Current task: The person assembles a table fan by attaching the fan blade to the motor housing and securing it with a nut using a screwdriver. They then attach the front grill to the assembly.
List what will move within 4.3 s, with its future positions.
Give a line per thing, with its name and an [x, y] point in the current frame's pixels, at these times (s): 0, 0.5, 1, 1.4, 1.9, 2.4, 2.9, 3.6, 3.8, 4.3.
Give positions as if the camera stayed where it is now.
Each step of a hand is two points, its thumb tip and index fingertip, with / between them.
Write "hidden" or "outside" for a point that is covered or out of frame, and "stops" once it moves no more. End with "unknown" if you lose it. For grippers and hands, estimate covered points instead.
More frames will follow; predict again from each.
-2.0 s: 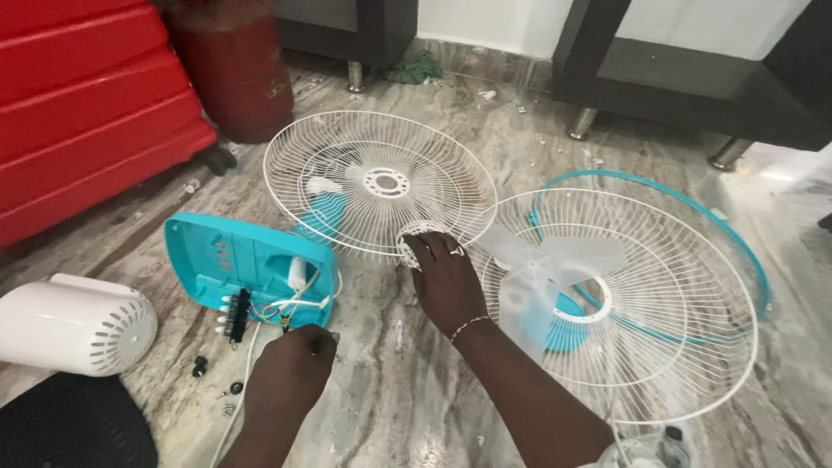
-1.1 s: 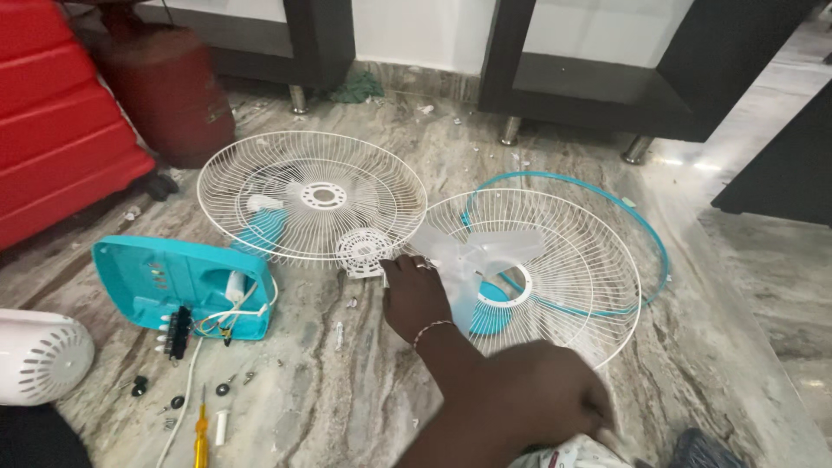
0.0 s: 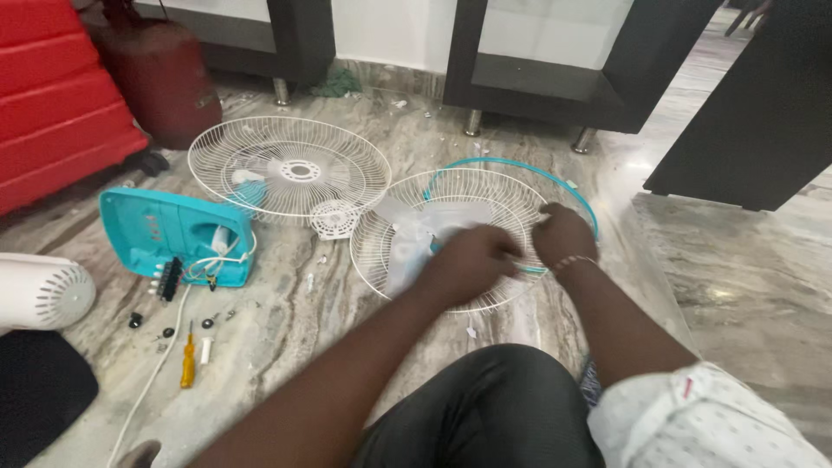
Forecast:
translucent three-blade fan propeller: [419, 237] [445, 211] [447, 200] [462, 215] [481, 226] [472, 184] [333, 172] [342, 146] stops
white wire front grill with wide centre ring: [455, 242] [455, 242] [455, 242] [455, 242] [455, 242] [455, 242] [455, 242] [477, 242] [475, 244] [467, 244]
white wire rear grill with perforated hub: [299, 170] [299, 170] [299, 170] [299, 170] [299, 170] [299, 170] [299, 170] [299, 170] [313, 158] [319, 149]
left hand: [523, 271]/[523, 253] [414, 241]/[409, 238] [417, 244]/[414, 257] [447, 256]/[445, 259] [471, 258]/[472, 263] [447, 218]/[448, 215] [323, 195]/[327, 201] [345, 218]/[335, 200] [330, 216]/[331, 200] [375, 211]/[375, 193]
right hand: [541, 224]/[545, 209] [452, 226]/[466, 200] [427, 224]/[446, 197] [469, 220]/[481, 210] [520, 228]/[531, 225] [511, 212]/[518, 205] [403, 273]/[419, 242] [408, 289]/[400, 266] [405, 290]/[396, 267] [396, 293]/[389, 268]

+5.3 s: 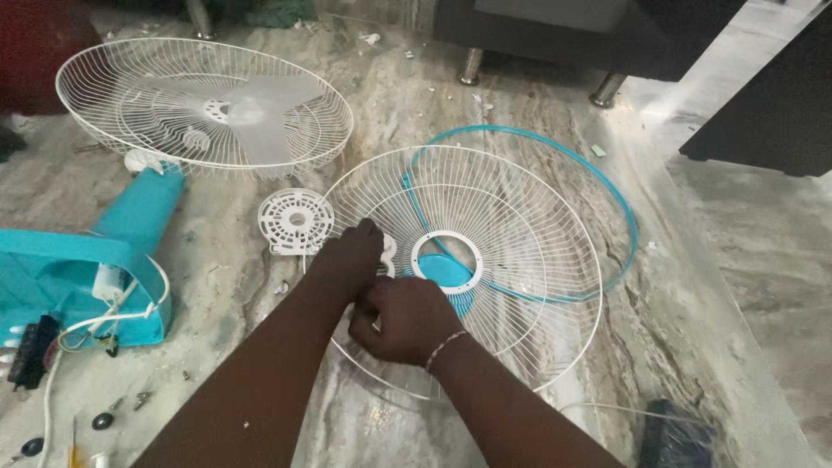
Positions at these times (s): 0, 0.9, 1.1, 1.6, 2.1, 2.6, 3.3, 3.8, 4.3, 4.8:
white wire front grill with wide centre ring: [447, 263] [451, 265] [451, 265] [451, 265] [451, 265] [451, 265] [451, 265] [448, 265] [442, 271] [390, 300]
white plastic ring nut: [386, 269] [375, 267] [363, 251] [331, 248] [321, 267] [304, 269] [220, 306] hidden hidden hidden
white round blade-lock knob: [387, 244] [375, 248] [378, 252] [373, 225] [334, 254] [311, 259] [218, 299] [147, 351] stops
teal round grill centre cap: [439, 285] [439, 285] [439, 285] [439, 285] [439, 285] [439, 285] [439, 285] [439, 285] [439, 285] [387, 330]
left hand: [383, 275]/[373, 245] [369, 263]/[359, 247] [351, 244]/[351, 232] [338, 240]/[325, 233] [327, 250]/[328, 242] [312, 254]/[304, 242] [227, 289]/[216, 319] [298, 335]/[270, 312] [317, 345]/[317, 333] [247, 349]/[246, 335]
right hand: [358, 324]/[371, 317] [389, 258]/[372, 233] [377, 266]/[374, 242] [375, 219]/[374, 212] [353, 246]/[340, 246] [359, 265]/[360, 254] [361, 305]/[350, 288] [452, 282]/[440, 270] [458, 302]/[433, 288] [416, 309]/[398, 311]

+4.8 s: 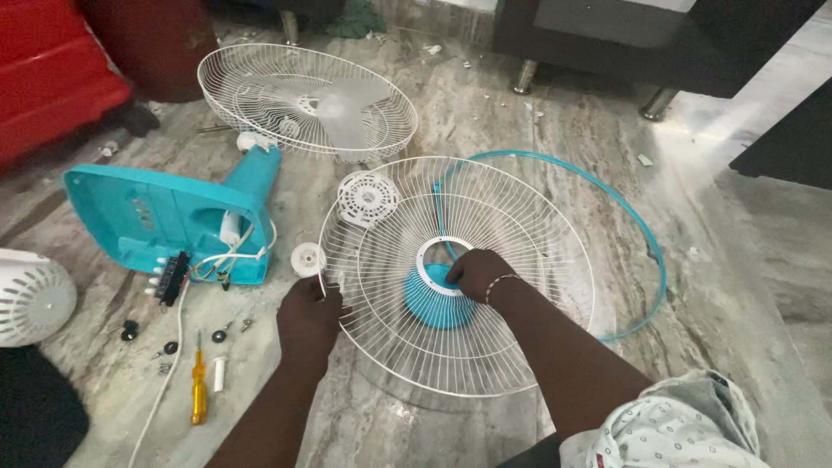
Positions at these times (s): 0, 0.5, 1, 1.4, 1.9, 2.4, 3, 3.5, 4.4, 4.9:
white wire front grill with wide centre ring: [449, 266] [406, 283] [394, 281] [395, 282] [377, 293] [353, 299] [351, 296] [379, 285] [396, 283] [399, 281]
teal plastic rim ring: [550, 247] [550, 247] [550, 247] [550, 247] [550, 247] [540, 299] [603, 286] [311, 56] [305, 123] [305, 123]
teal round grill centre cap: [439, 296] [397, 283] [391, 289] [384, 282] stops
left hand: [336, 290]/[333, 281] [277, 309]/[281, 295] [264, 313]/[268, 300] [259, 302]/[263, 302] [225, 303]/[224, 303] [198, 312]/[188, 307] [197, 309]/[196, 315] [234, 308]/[238, 303] [262, 291]/[260, 281] [267, 294]/[269, 287]
right hand: [466, 282]/[449, 283] [421, 295]/[419, 285] [416, 283]/[408, 280] [440, 253]/[434, 244] [506, 231]/[497, 230] [469, 237]/[452, 214] [514, 194]/[527, 195] [400, 136]/[386, 110] [432, 265]/[422, 244] [428, 274]/[420, 251]

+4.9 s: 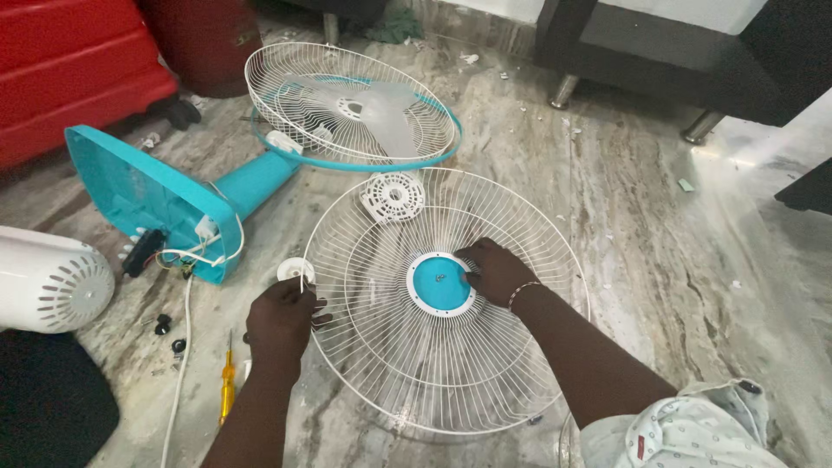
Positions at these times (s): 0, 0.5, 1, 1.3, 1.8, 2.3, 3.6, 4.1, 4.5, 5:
left hand: [312, 289]/[312, 282] [313, 282]/[313, 275] [304, 284]/[302, 281] [302, 281]/[299, 281] [297, 265]/[297, 266] [300, 280]/[298, 277] [298, 289]/[298, 287] stops
right hand: [466, 279]/[459, 256] [463, 288]/[452, 269] [458, 289]/[449, 272] [457, 289]/[449, 273] [452, 291]/[450, 271] [446, 295]/[453, 273] [425, 303]/[428, 273] stops

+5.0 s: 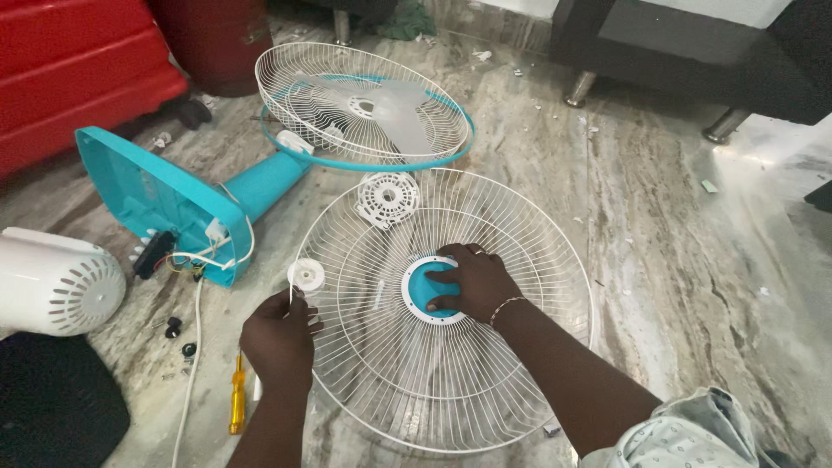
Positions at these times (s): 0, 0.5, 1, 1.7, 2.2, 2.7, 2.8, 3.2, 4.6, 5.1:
left hand: [300, 294]/[299, 292] [301, 299]/[299, 295] [300, 299]/[290, 296] [420, 306]/[415, 279] [430, 312]/[418, 300] [437, 303]/[425, 299] [436, 309]/[424, 305] stops
right hand: [432, 315]/[433, 282] [432, 314]/[433, 281] [431, 315]/[432, 280] [433, 311]/[435, 278] [436, 301]/[436, 272] [442, 299]/[437, 269] [443, 284]/[437, 264] [441, 281]/[442, 271] [415, 273]/[412, 273] [414, 275]/[410, 272]

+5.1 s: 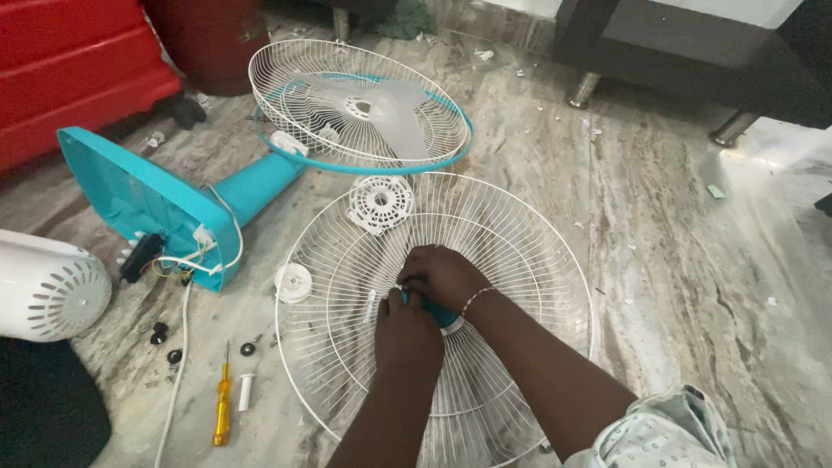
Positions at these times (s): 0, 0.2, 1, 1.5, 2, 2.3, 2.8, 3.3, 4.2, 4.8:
yellow-handled screwdriver: [222, 398] [222, 398] [222, 398] [222, 398] [222, 398] [222, 398] [222, 398] [240, 372] [275, 322] [418, 223]
left hand: [429, 323]/[419, 320] [430, 321]/[420, 314] [431, 325]/[419, 325] [430, 325]/[418, 324] [430, 325]/[418, 328] [428, 326]/[416, 326] [423, 325]/[419, 322] [270, 279]/[275, 265] [268, 286]/[265, 303] [395, 280]/[375, 263]
right hand: [409, 285]/[405, 282] [407, 287]/[406, 282] [411, 283]/[405, 284] [408, 283]/[406, 283] [412, 284]/[405, 285] [412, 284]/[408, 276] [422, 284]/[408, 275] [425, 278]/[412, 275] [419, 285]/[405, 267] [424, 225]/[428, 217]

